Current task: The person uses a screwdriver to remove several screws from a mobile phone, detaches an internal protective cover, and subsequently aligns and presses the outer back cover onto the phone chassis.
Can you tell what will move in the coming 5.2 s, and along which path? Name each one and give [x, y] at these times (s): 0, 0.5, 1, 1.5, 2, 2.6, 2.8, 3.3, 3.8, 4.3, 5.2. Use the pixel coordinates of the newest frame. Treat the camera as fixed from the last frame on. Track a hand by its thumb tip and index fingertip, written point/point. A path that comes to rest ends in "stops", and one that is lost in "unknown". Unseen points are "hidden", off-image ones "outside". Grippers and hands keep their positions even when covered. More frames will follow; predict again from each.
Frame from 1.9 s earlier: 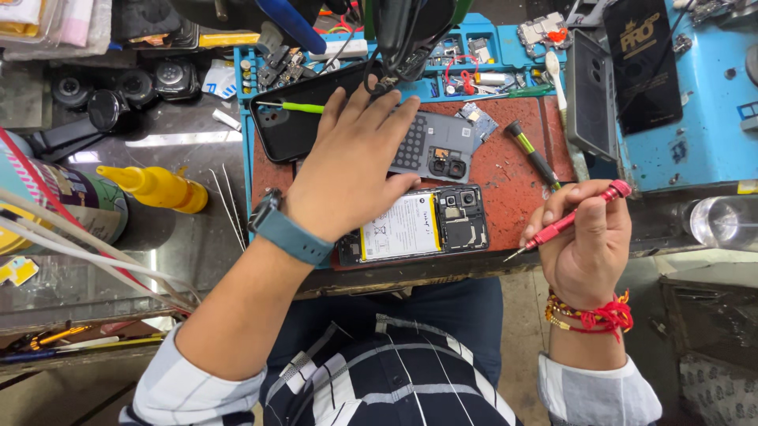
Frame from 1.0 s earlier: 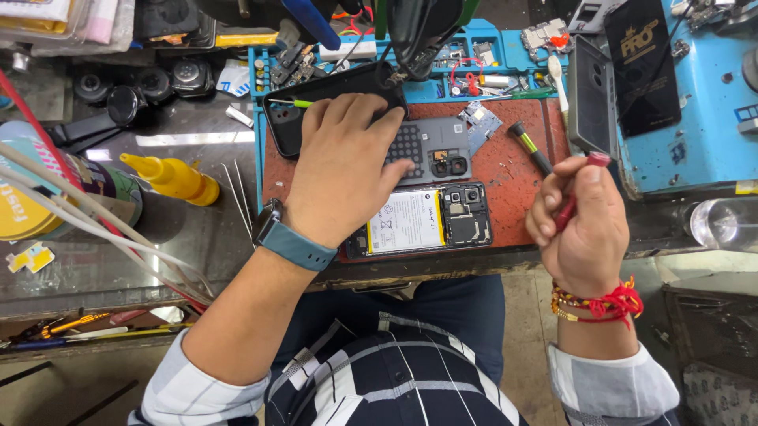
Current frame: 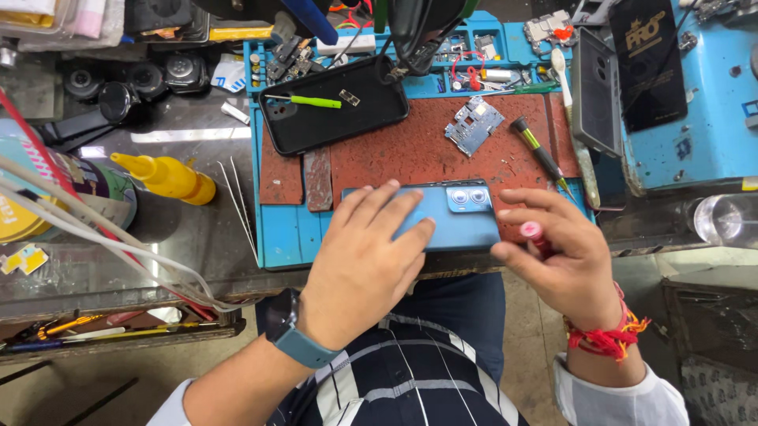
blue phone back cover: [426, 218] [428, 217] [425, 217] [421, 218] [419, 217] [418, 218] [416, 222] stops
red precision screwdriver: [539, 240] [511, 243] [501, 242] [495, 249] [491, 250] [493, 250] [491, 250] [484, 239] [479, 243] [478, 241] [496, 247]
left hand: [419, 255]/[427, 223] [431, 261]/[428, 203] [431, 266]/[431, 210] [433, 265]/[428, 211] [433, 265]/[443, 212] [402, 266]/[427, 222] [379, 274]/[393, 224] [371, 267]/[369, 216] [368, 280]/[360, 195] [365, 274]/[348, 174] [436, 283]/[447, 213]
right hand: [498, 248]/[504, 219] [487, 253]/[485, 220] [487, 253]/[482, 226] [483, 259]/[481, 228] [479, 261]/[477, 226] [472, 266]/[475, 228] [465, 265]/[473, 228] [448, 253]/[472, 222] [443, 258]/[470, 224] [443, 257]/[469, 223] [468, 261]/[463, 220]

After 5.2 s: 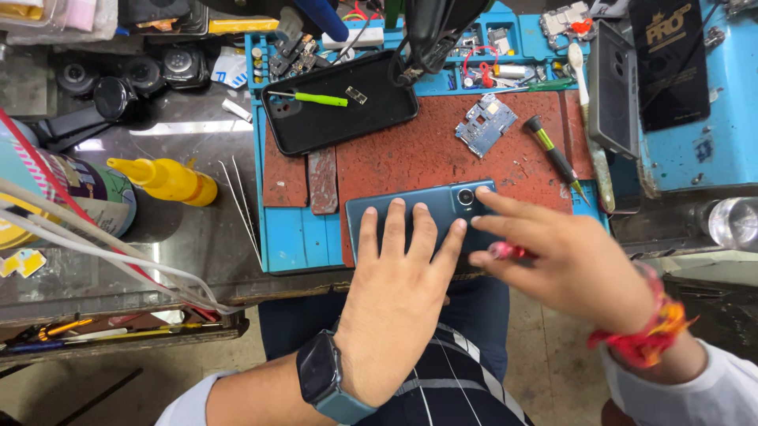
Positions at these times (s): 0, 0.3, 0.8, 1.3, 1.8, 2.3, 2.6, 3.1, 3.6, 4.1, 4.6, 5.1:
blue phone back cover: [423, 222] [429, 223] [429, 224] [428, 225] [424, 225] [425, 225] [426, 225] [426, 224] [422, 226] [425, 225] [429, 223] [448, 243]
phone chassis with battery: [423, 225] [429, 225] [429, 226] [428, 228] [424, 228] [425, 228] [426, 228] [426, 226] [422, 228] [425, 228] [429, 226] [448, 234]
red precision screwdriver: [509, 251] [534, 175] [517, 162] [524, 172] stops
left hand: [447, 288]/[461, 217] [437, 277]/[461, 220] [446, 276]/[460, 220] [453, 284]/[462, 222] [453, 281]/[465, 219] [460, 279]/[466, 220] [461, 280]/[467, 220] [457, 282]/[466, 217] [462, 279]/[472, 216] [464, 280]/[476, 217] [462, 264]/[448, 215] [418, 255]/[409, 230]
right hand: [480, 266]/[476, 223] [522, 179]/[529, 142] [517, 185]/[522, 168] [490, 235]/[485, 201] [486, 233]/[481, 202] [489, 235]/[471, 194] [487, 238]/[467, 200] [504, 247]/[500, 223] [488, 236]/[484, 192] [490, 245]/[492, 199] [486, 237]/[492, 171] [495, 255]/[504, 206]

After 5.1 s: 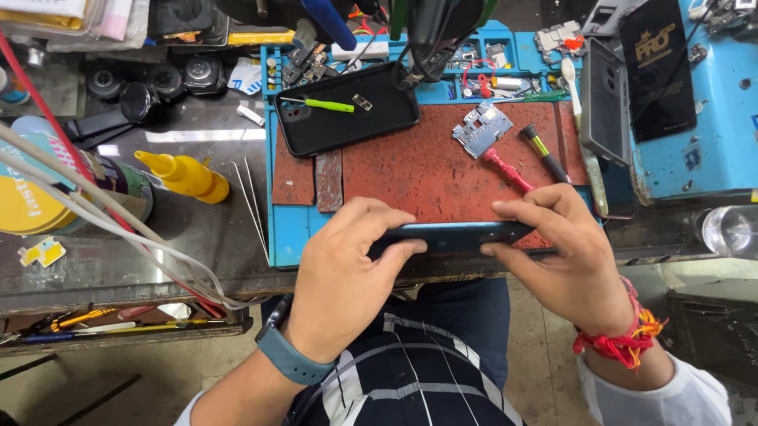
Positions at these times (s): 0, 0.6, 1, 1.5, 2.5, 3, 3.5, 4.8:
blue phone back cover: [445, 239] [449, 237] [457, 236] [458, 236] stops
phone chassis with battery: [445, 231] [449, 234] [458, 233] [458, 233] stops
gray phone case: [605, 102] [605, 102] [605, 102] [661, 65] [557, 83] stops
left hand: [416, 248]/[408, 224] [431, 254]/[418, 234] stops
right hand: [491, 253]/[497, 205] [496, 241]/[502, 221] [528, 234]/[537, 205] [688, 120]/[704, 115] [610, 156]/[619, 130] [647, 222]/[639, 220] [651, 222]/[635, 212] [663, 204]/[666, 180]

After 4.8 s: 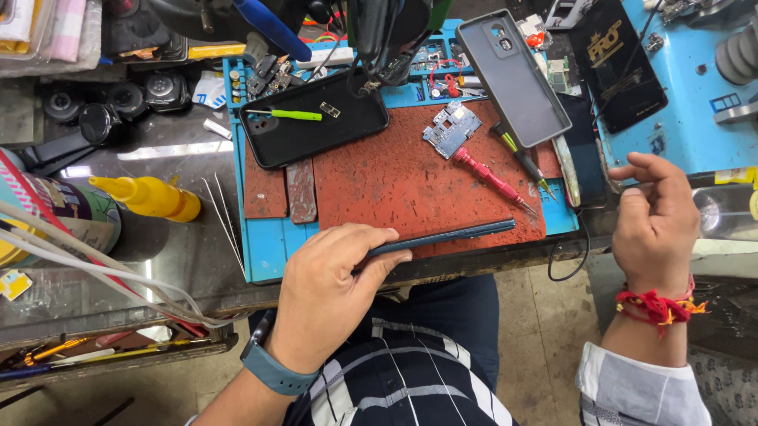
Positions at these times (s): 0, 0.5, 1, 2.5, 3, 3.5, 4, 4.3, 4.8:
right hand: [634, 189]/[635, 165] [621, 185]/[628, 149] [628, 195]/[613, 177] [630, 188]/[627, 161] [621, 183]/[627, 140] [637, 171]/[654, 121] [635, 179]/[652, 130] [626, 169]/[636, 124] [592, 132]/[606, 68]

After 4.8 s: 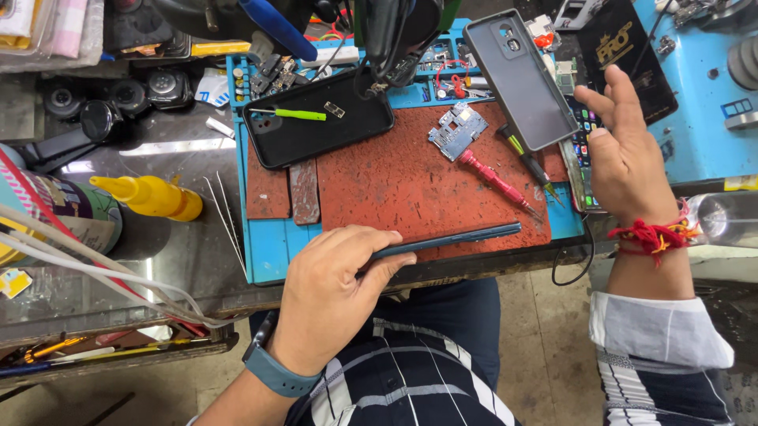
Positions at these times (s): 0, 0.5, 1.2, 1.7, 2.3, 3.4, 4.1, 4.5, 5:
right hand: [601, 134]/[618, 68] [614, 136]/[633, 74] [628, 184]/[625, 142] [629, 184]/[630, 146] [621, 176]/[652, 128] [648, 172]/[677, 126] [517, 267]/[539, 241] [604, 195]/[634, 159] [617, 142]/[632, 80]

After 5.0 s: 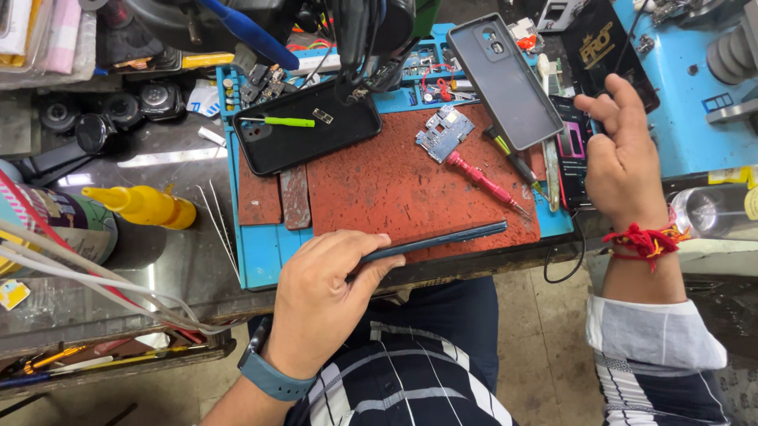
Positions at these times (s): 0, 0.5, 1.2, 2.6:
right hand: [602, 140]/[613, 79] [595, 134]/[601, 70] [621, 146]/[640, 88] [552, 194]/[618, 156]

